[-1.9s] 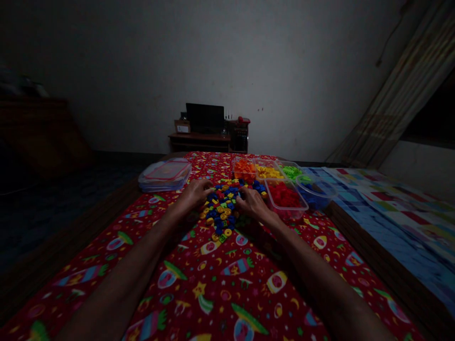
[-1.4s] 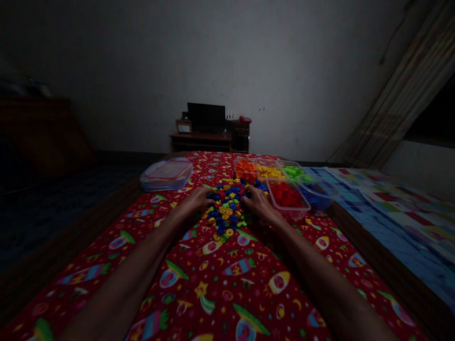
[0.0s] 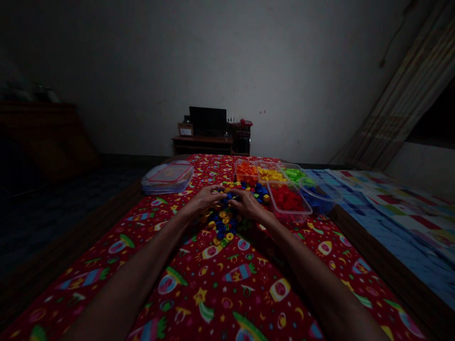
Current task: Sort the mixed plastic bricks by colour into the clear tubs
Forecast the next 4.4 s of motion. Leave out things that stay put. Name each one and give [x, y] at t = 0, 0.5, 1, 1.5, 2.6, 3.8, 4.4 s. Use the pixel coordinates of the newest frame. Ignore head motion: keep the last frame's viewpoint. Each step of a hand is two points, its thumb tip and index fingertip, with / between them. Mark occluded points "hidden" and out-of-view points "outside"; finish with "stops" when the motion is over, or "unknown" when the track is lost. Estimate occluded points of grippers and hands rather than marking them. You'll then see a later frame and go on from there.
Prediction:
handful of blue bricks: hidden [233, 198] [299, 167] hidden hidden hidden hidden
left hand: [228, 195]/[226, 190] [232, 192]/[228, 184] [220, 188]/[221, 187] [217, 197]/[219, 196] [218, 203]/[221, 203] [216, 198]/[218, 193] [217, 205]/[219, 201]
right hand: [230, 202]/[226, 194] [225, 202]/[223, 199] [294, 168]/[293, 166] [305, 172]/[305, 170] [240, 200]/[241, 200] [236, 207]/[236, 207] [236, 217]/[238, 216]

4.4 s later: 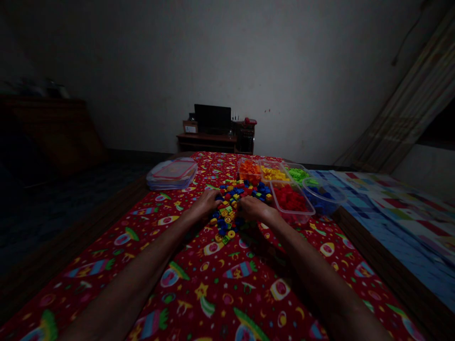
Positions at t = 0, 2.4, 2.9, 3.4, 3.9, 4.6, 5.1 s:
right hand: [238, 215]/[241, 214] [234, 198]/[233, 200] [237, 214]/[232, 212] [242, 197]/[243, 197] [299, 165]/[299, 168] [319, 158]/[315, 163] [339, 198]/[334, 199]

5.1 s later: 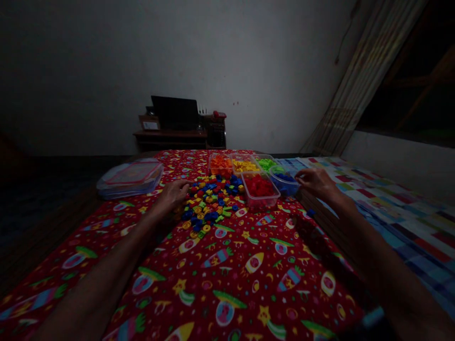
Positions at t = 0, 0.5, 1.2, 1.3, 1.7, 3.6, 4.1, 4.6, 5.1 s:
left hand: [188, 186]/[193, 185] [182, 197]/[188, 197] [201, 225]/[202, 222] [197, 222]/[198, 220] [187, 216]/[188, 216] [184, 201]/[187, 195] [181, 204]/[188, 201] [196, 214]/[200, 213] [198, 222]/[201, 222]

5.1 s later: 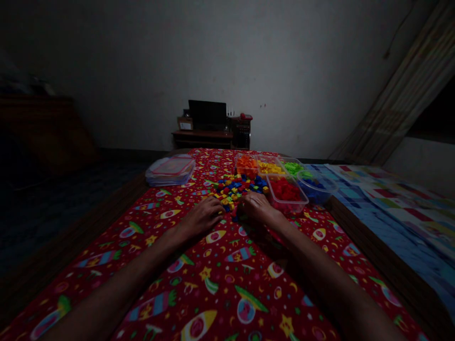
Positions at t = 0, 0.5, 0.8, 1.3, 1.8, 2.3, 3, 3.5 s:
left hand: [224, 216]/[226, 216] [222, 212]/[224, 215] [216, 206]/[219, 208] [221, 199]/[221, 201] [224, 192]/[223, 193] [236, 188]/[233, 191] [211, 187]/[214, 187] [208, 200]/[210, 196]
right hand: [245, 205]/[241, 204] [240, 209]/[238, 211] [242, 204]/[240, 207] [220, 224]/[223, 223] [240, 194]/[237, 195] [239, 192]/[240, 191] [273, 171]/[274, 174] [249, 197]/[249, 201]

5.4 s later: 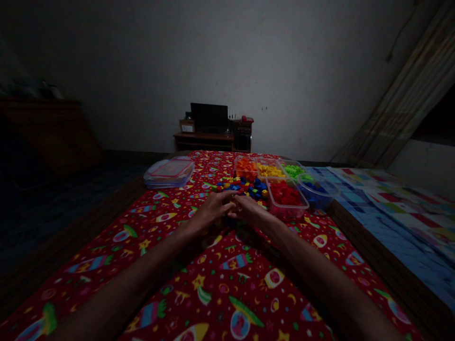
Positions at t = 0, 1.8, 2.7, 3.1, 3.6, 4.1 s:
left hand: [235, 204]/[239, 195] [216, 229]/[222, 210] [212, 228]/[218, 222] [221, 203]/[225, 200] [219, 209]/[222, 210] [224, 215]/[226, 215]
right hand: [228, 200]/[227, 206] [247, 202]/[244, 205] unknown

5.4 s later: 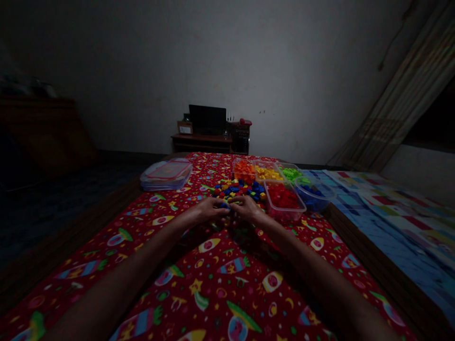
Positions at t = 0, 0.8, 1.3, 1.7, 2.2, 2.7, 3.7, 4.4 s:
handful of blue bricks: [224, 206] [231, 200] [268, 178] [314, 182] hidden hidden hidden hidden
left hand: [229, 212]/[228, 212] [226, 208]/[238, 194] [227, 204]/[236, 187] [215, 206]/[217, 205] [215, 213]/[216, 216] [231, 213]/[234, 214] [238, 198]/[237, 199] [232, 189]/[239, 193]
right hand: [228, 205]/[225, 206] [229, 203]/[232, 199] [263, 181]/[263, 179] [311, 180]/[310, 178] [254, 200]/[251, 204] [245, 215]/[240, 214] [252, 204]/[246, 203] [240, 201]/[235, 197]

